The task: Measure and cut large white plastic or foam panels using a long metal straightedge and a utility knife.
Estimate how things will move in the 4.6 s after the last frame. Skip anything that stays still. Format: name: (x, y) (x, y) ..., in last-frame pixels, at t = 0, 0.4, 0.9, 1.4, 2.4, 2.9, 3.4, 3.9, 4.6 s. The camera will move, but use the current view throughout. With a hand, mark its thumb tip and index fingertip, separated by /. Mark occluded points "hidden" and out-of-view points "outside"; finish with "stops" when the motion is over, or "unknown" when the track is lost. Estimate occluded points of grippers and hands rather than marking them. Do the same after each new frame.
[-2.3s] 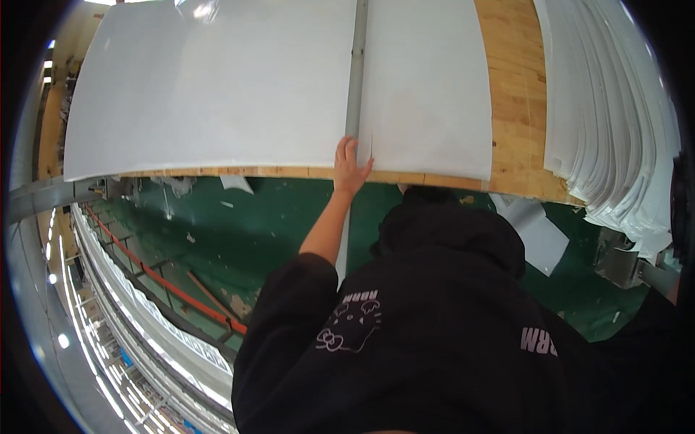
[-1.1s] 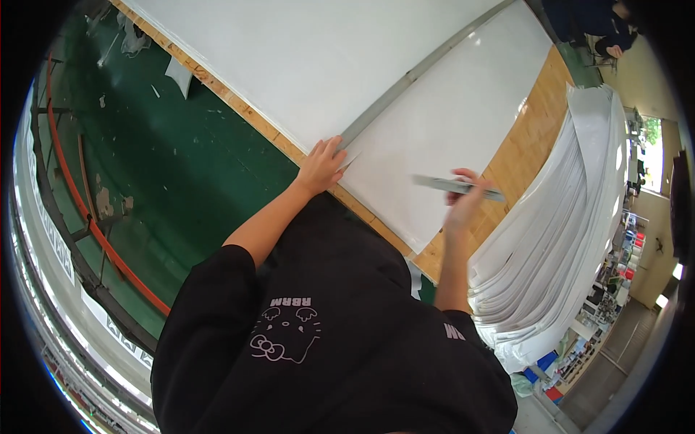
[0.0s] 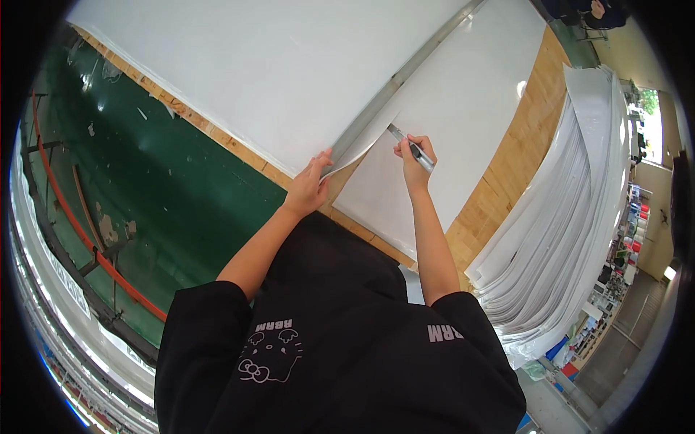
utility knife: (413, 149) (423, 137) (434, 119) (428, 168) (424, 170) (425, 160) (425, 161) (442, 123) (453, 74)
long metal straightedge: (393, 85) (396, 78) (394, 76) (387, 76) (392, 69) (386, 66) (400, 56) (390, 73) (396, 64)
left hand: (324, 179)/(330, 159) (325, 179)/(329, 160) (326, 185)/(327, 160) (348, 166)/(352, 129) (359, 141)/(354, 114) (358, 141)/(353, 113) (350, 138)/(347, 113) (343, 136)/(345, 117) (341, 139)/(344, 122)
right hand: (405, 139)/(406, 140) (418, 128)/(418, 128) (430, 111)/(431, 111) (428, 160)/(428, 159) (414, 163)/(424, 158) (405, 159)/(428, 153) (405, 167)/(429, 155) (442, 119)/(439, 112) (450, 67)/(450, 65)

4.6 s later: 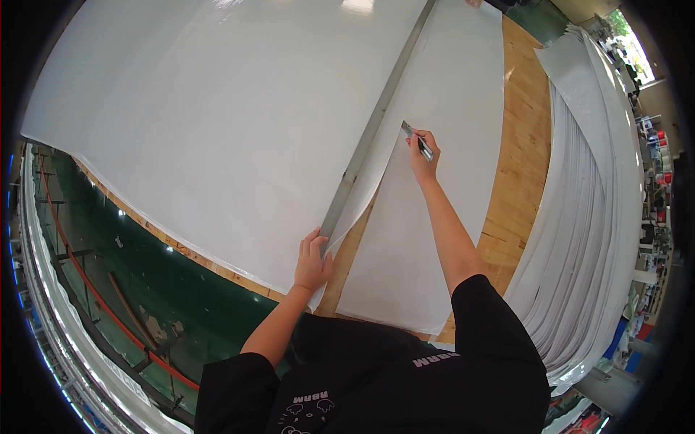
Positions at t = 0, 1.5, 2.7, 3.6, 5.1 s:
utility knife: (419, 141) (426, 134) (417, 138) (439, 151) (433, 84)
long metal straightedge: (358, 157) (356, 157) (363, 147) (386, 108) (386, 108)
left hand: (328, 254)/(324, 239) (327, 256)/(339, 244) (329, 256)/(339, 245) (367, 215)/(368, 208) (372, 199)/(367, 186)
right hand: (414, 135)/(413, 132) (421, 128)/(420, 133) (415, 133)/(415, 133) (438, 145)/(438, 145) (429, 77)/(431, 81)

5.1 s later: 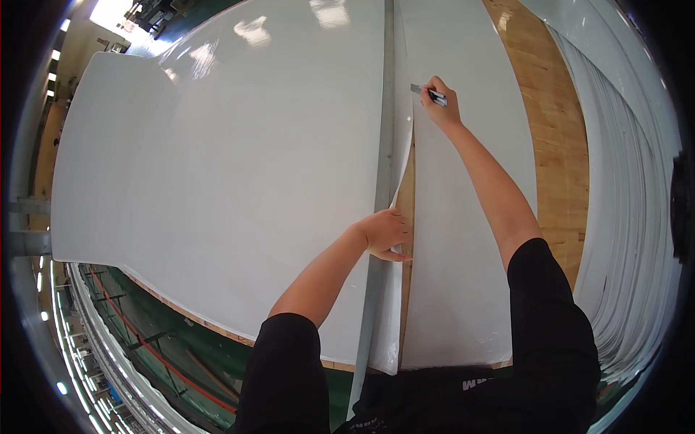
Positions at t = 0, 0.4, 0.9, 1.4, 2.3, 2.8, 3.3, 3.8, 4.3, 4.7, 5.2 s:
utility knife: (431, 94) (436, 106) (433, 96) (424, 83) (531, 318) (525, 316) (584, 309) (618, 287) (610, 289) (607, 291) (599, 293)
narrow white plastic panel: (469, 179) (469, 179) (469, 179) (469, 179) (461, 144) (463, 140) (487, 153) (505, 137) (501, 131) (496, 133) (496, 135)
long metal straightedge: (384, 168) (384, 168) (384, 168) (384, 168) (384, 168) (386, 176) (382, 187) stops
left hand: (408, 257)/(400, 242) (408, 257)/(399, 243) (409, 258)/(399, 243) (407, 260)/(399, 244) (415, 246)/(399, 239) (396, 221)/(391, 209) (387, 223)/(394, 223) stops
right hand: (423, 89)/(428, 93) (429, 99)/(433, 103) (425, 92)/(430, 95) (420, 77)/(424, 80) (507, 321)/(529, 312) (513, 312)/(526, 313) (580, 307)/(582, 308) (613, 285)/(616, 287) (607, 287)/(609, 289) (605, 288)/(606, 291) (597, 288)/(596, 292)

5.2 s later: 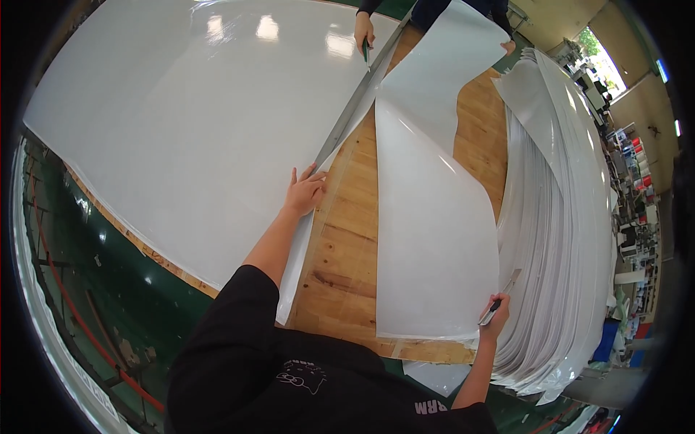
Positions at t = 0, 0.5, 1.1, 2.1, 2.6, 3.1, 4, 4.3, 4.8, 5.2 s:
utility knife: (498, 299) (490, 299) (487, 302) (485, 302) (484, 301) (473, 305) (450, 311) stops
narrow white plastic panel: (429, 174) (423, 172) (423, 171) (422, 173) (421, 173) (420, 173) (411, 184) stops
long metal straightedge: (331, 141) (329, 141) (332, 140) (331, 141) (331, 141) (346, 128) (350, 139) (343, 143) (345, 146) hidden
left hand: (317, 190)/(322, 193) (316, 190)/(321, 193) (316, 189)/(322, 193) (316, 189)/(321, 194) (316, 188)/(322, 192) (322, 191)/(326, 192) (326, 191)/(330, 194) (326, 190)/(331, 184) (331, 190)/(335, 181) unknown
right hand: (497, 295)/(495, 298) (488, 300)/(488, 299) (483, 301)/(484, 301) (483, 299)/(480, 302) (485, 297)/(480, 302) (468, 305)/(471, 304) (448, 307)/(450, 308) stops

